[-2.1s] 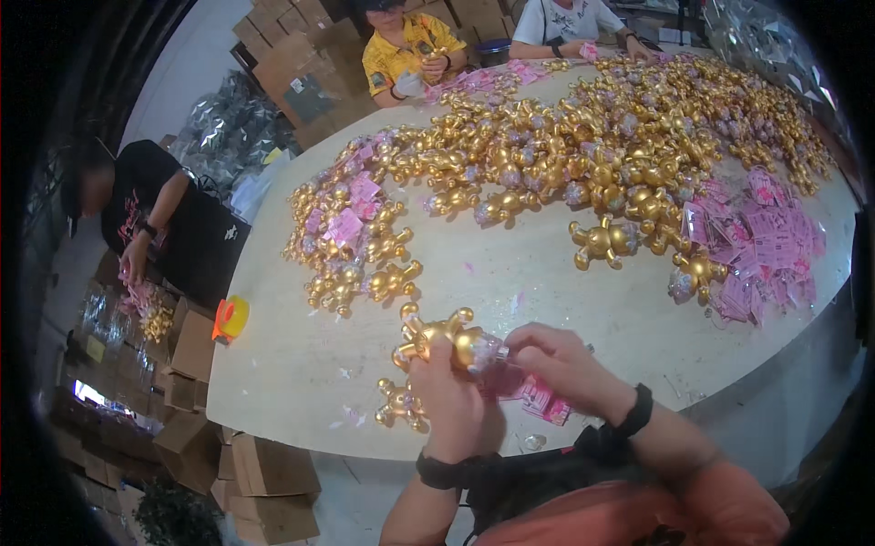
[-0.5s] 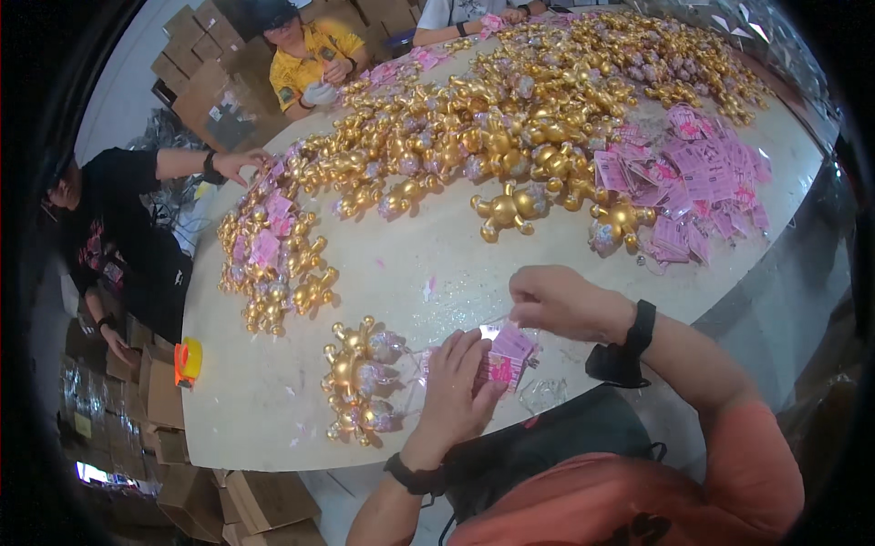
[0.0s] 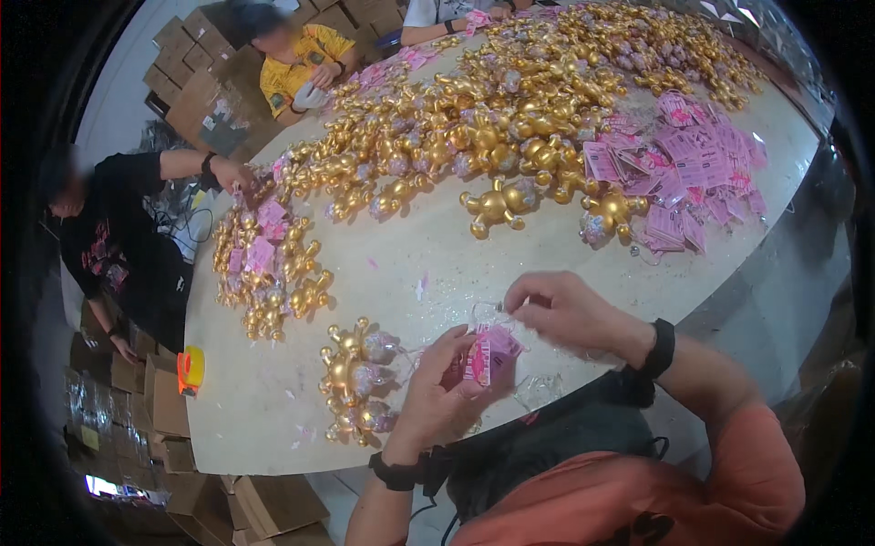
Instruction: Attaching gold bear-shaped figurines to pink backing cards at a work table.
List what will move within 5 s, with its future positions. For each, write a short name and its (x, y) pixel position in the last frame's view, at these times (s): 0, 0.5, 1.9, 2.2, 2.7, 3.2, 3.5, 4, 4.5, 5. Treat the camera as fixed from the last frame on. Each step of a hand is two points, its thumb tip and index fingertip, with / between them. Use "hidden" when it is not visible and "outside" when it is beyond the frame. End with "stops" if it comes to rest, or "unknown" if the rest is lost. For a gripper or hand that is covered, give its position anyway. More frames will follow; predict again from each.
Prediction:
gold bear figurine: (610, 214) (610, 214) (610, 214) (575, 244) (569, 248) (572, 317) (559, 321) (555, 323) (552, 330) (552, 332)
left hand: (489, 387)/(473, 340) (488, 385)/(473, 341) (509, 351)/(505, 353) (513, 355)/(509, 356) (513, 352)/(509, 350) (522, 354)/(516, 359) (519, 355)/(517, 356) stops
right hand: (520, 317)/(510, 302) (510, 383)/(510, 388) (568, 270)/(568, 257) (578, 261)/(578, 243) (567, 269)/(554, 241) (575, 327)/(545, 300) (566, 314)/(548, 300) (562, 317)/(541, 302) (556, 340)/(537, 312) (563, 334)/(539, 315)

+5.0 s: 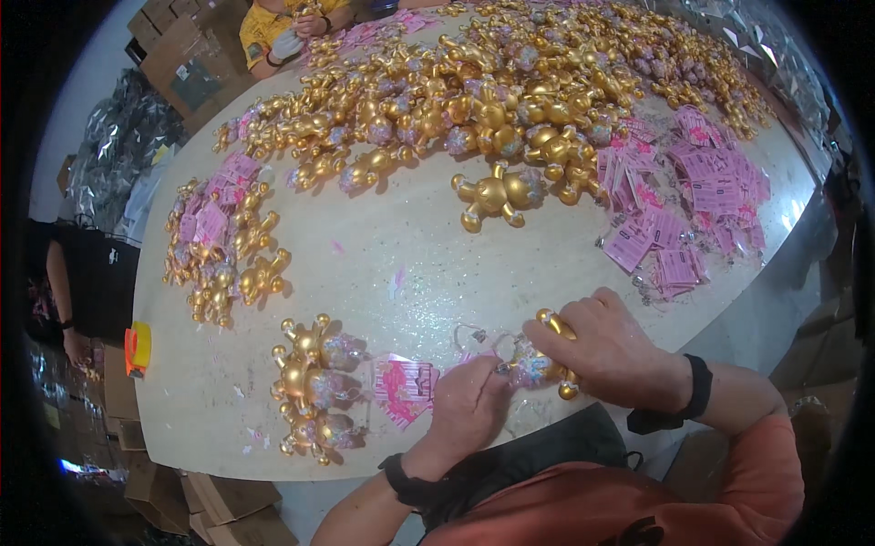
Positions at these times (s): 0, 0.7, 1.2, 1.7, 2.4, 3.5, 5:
gold bear figurine: (550, 355) (549, 355) (546, 348) (551, 347) (498, 293) (479, 271) (318, 362)
pink backing card: hidden hidden hidden hidden (499, 413) (497, 447) (384, 450)
left hand: (513, 373)/(505, 368) (510, 372)/(505, 367) (506, 374)/(503, 369) (509, 373)/(504, 375) (404, 350)/(438, 379) (447, 381)/(459, 351) (295, 364)/(320, 338)
right hand: (560, 357)/(538, 335) (555, 363)/(543, 338) (551, 361)/(534, 330) (550, 361)/(540, 328) (518, 301)/(494, 275) (448, 392)/(428, 358) (397, 400)/(396, 386)

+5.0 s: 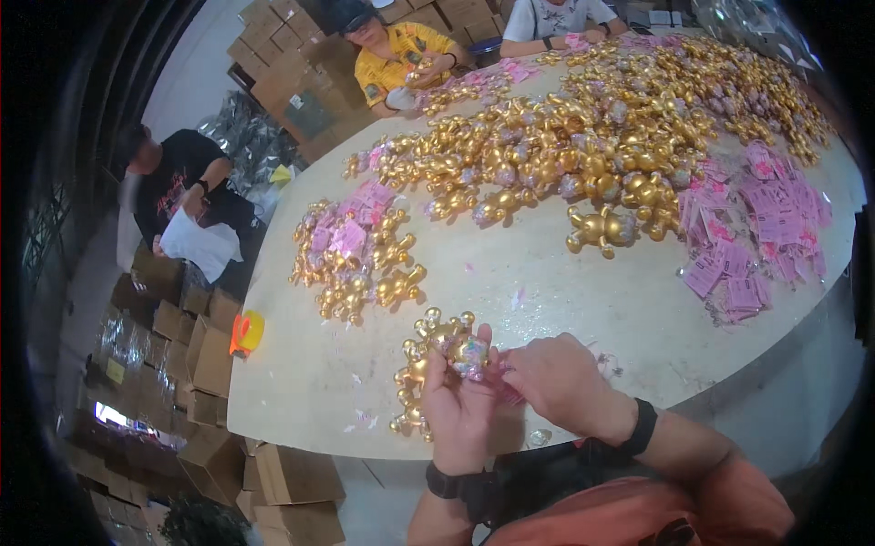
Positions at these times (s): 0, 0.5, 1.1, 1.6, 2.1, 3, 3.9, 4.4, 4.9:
gold bear figurine: (454, 344) (448, 348) (457, 339) (467, 336) (393, 333) (407, 335) stops
pink backing card: (510, 386) (506, 386) (515, 384) (523, 377) (490, 371) stops
pink backing card: hidden hidden hidden (547, 397) (548, 390) (550, 375) stops
left hand: (428, 350)/(453, 331) (449, 360)/(452, 337) (468, 355)/(460, 337) (486, 348)/(470, 327) (400, 334)/(381, 317) (553, 386)/(556, 355) (548, 365)/(556, 334) (553, 368)/(560, 336) (550, 364)/(550, 330)
right hand: (511, 381)/(513, 369) (504, 380)/(507, 364) (515, 376)/(519, 366) (521, 358)/(526, 368) (579, 403)/(569, 384) (606, 374)/(595, 362) (579, 356)/(578, 364) (596, 338)/(594, 341) (574, 373)/(575, 380)

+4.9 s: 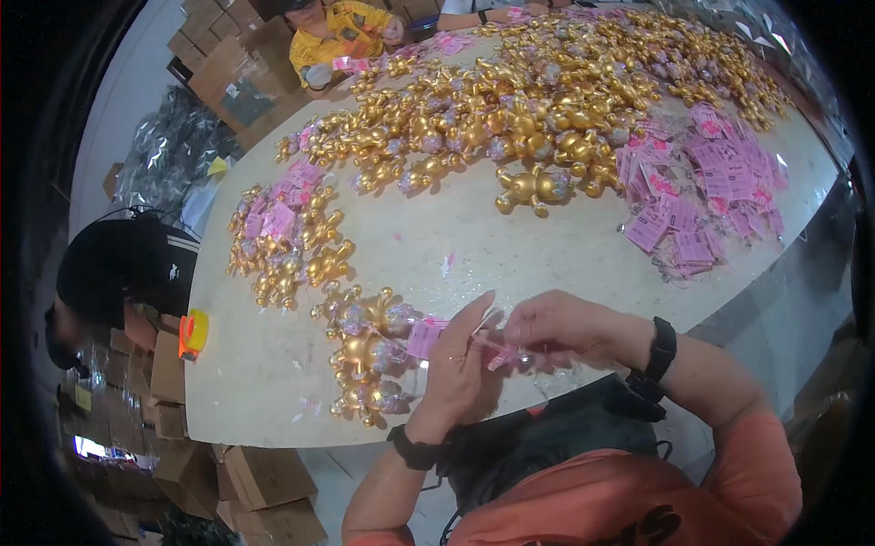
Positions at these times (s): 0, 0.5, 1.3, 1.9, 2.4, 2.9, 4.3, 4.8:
gold bear figurine: (532, 187) (532, 187) (532, 187) (522, 187) (537, 198) (541, 222) (560, 266) (559, 275)
left hand: (487, 329)/(484, 294) (478, 324)/(477, 293) (537, 344)/(502, 267) (505, 317)/(509, 320) (519, 303)/(520, 309) (522, 310)/(519, 318) (510, 325)/(520, 335) (519, 328)/(522, 328)
right hand: (515, 338)/(516, 345) (525, 305)/(518, 300) (515, 334)/(513, 335) (501, 233)/(514, 229) (545, 208)/(533, 179) (535, 257)/(540, 225) (540, 279)/(532, 270) (532, 294)/(532, 283)

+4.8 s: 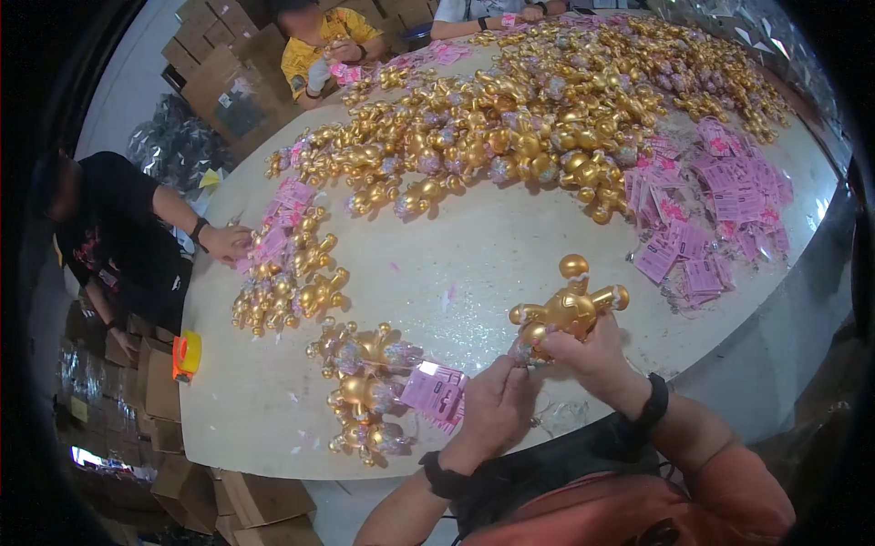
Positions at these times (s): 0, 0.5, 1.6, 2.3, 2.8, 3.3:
left hand: (524, 368)/(526, 366) (556, 363)/(553, 356) (538, 363)/(539, 368) (537, 365)/(545, 358) (541, 363)/(543, 371) (533, 351)/(534, 355)
right hand: (539, 337)/(538, 323) (563, 326)/(559, 310) (551, 330)/(547, 322) (551, 335)/(550, 329) (551, 329)/(548, 327) (545, 327)/(542, 324)

